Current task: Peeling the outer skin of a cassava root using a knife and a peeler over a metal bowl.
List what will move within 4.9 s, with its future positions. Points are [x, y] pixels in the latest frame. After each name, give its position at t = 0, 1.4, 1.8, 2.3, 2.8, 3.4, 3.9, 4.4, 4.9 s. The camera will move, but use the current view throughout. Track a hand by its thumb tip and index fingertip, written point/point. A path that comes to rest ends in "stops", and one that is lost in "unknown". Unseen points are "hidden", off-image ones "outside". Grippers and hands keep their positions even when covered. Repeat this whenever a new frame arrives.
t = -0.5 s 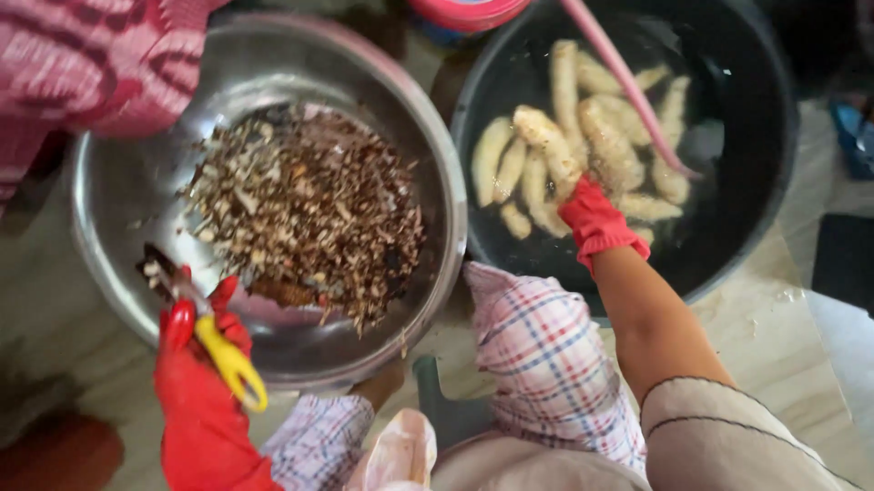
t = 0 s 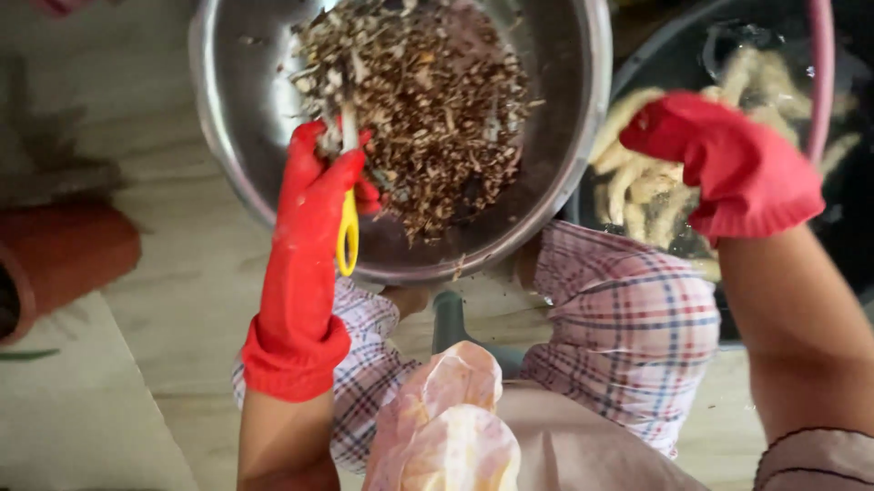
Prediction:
yellow-handled peeler knife: [348, 184] [241, 172] [249, 178] [274, 172] [245, 172] [286, 140] [320, 200] [352, 134] [371, 130]
brown unpeeled cassava root: hidden [441, 138] [433, 188] [383, 139] [351, 163] [377, 122] [447, 45] [413, 86] [423, 87]
left hand: [354, 155]/[335, 126] [239, 178]/[244, 139] [225, 171]/[218, 129] [266, 172]/[205, 90] [301, 193]/[191, 60] [279, 164]/[276, 62] [269, 122]/[366, 158] [423, 164]/[294, 44] [451, 159]/[312, 32]
right hand: [698, 223]/[651, 119] [450, 171]/[452, 133] [415, 167]/[438, 172] [403, 213]/[408, 101] [403, 209]/[369, 120] [405, 189]/[393, 91] [411, 113]/[437, 13] [425, 55]/[400, 34] [409, 54]/[398, 48]

